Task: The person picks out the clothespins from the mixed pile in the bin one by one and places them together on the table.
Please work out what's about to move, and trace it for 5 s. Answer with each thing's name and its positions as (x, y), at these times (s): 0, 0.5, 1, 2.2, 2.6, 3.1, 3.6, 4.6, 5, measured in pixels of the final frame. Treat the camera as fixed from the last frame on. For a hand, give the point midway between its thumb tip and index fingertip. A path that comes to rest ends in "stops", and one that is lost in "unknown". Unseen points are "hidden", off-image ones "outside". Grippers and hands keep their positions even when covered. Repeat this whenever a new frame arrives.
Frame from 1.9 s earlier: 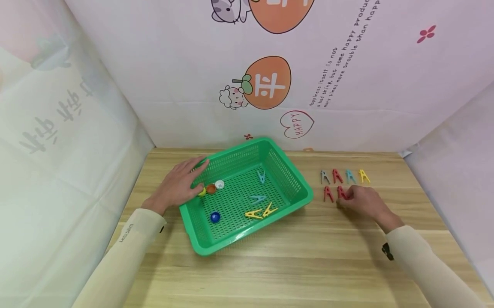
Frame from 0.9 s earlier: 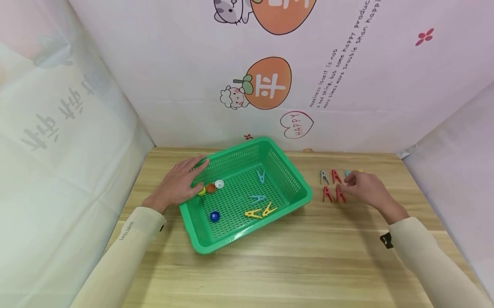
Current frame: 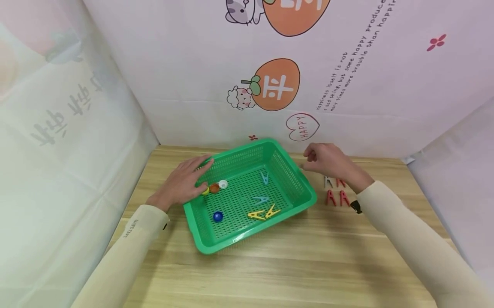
light blue clothespin: (265, 177) (265, 177) (265, 177) (265, 177) (265, 178) (266, 179) (265, 171) (324, 159) (342, 174)
right hand: (308, 162) (279, 175) (265, 185) (269, 175) (267, 173) (270, 175) (276, 172) (334, 166) (349, 180)

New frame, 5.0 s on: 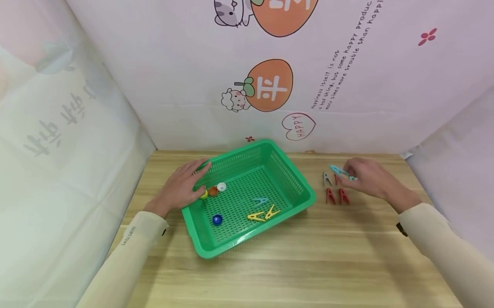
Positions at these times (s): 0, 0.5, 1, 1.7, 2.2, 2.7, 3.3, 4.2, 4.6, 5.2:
light blue clothespin: (340, 172) (357, 185) (360, 194) (359, 195) stops
right hand: (347, 178) (362, 192) (364, 203) (362, 205) (365, 196) (342, 181) (311, 175) (282, 187) (272, 199) (263, 213)

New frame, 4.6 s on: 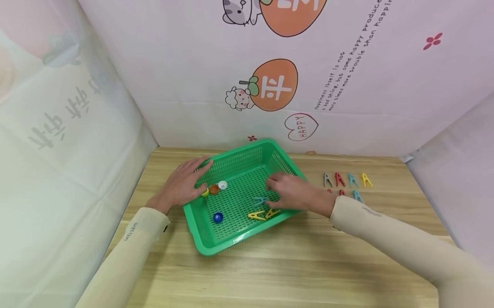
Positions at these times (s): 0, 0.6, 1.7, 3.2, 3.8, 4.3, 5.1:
yellow clothespin: (256, 216) (256, 216) (255, 214) (289, 182) (327, 183) (348, 185) (370, 188)
right hand: (273, 199) (264, 212) (264, 217) (299, 186) (334, 188) (356, 191) (378, 196)

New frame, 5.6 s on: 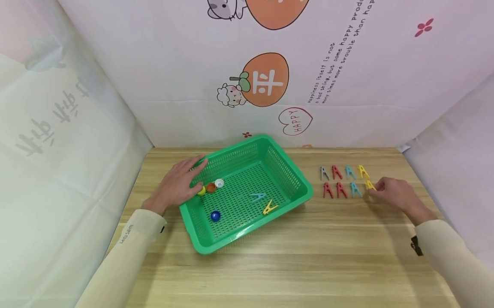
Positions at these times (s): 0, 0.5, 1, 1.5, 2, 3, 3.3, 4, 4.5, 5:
right hand: (379, 191) (376, 194) (378, 190) (372, 180) (344, 171) (290, 177) (283, 187) (277, 200) (274, 203) (274, 205)

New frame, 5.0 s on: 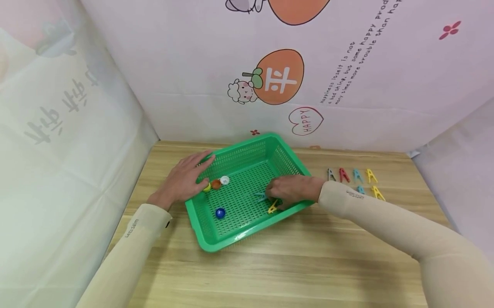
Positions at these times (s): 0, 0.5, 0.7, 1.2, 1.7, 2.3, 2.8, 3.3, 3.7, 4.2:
yellow clothespin: (273, 206) (272, 200) (276, 190) (289, 168) (320, 163) (339, 179) (342, 193) (339, 207) (339, 211) (338, 212)
right hand: (280, 205) (282, 200) (287, 191) (301, 171) (330, 169) (348, 185) (349, 200) (346, 216) (346, 223) (343, 223)

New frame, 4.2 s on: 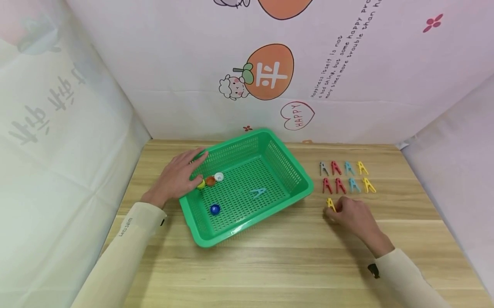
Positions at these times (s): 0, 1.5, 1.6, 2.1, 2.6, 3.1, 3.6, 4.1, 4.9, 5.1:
light blue clothespin: (259, 192) (259, 192) (259, 192) (259, 192) (259, 192) (256, 192) (249, 193) (242, 198) (248, 192) (255, 184)
right hand: (336, 214) (308, 170) (302, 170) (280, 179) (279, 199) (273, 194) (258, 200) (249, 205) (259, 195) (265, 188)

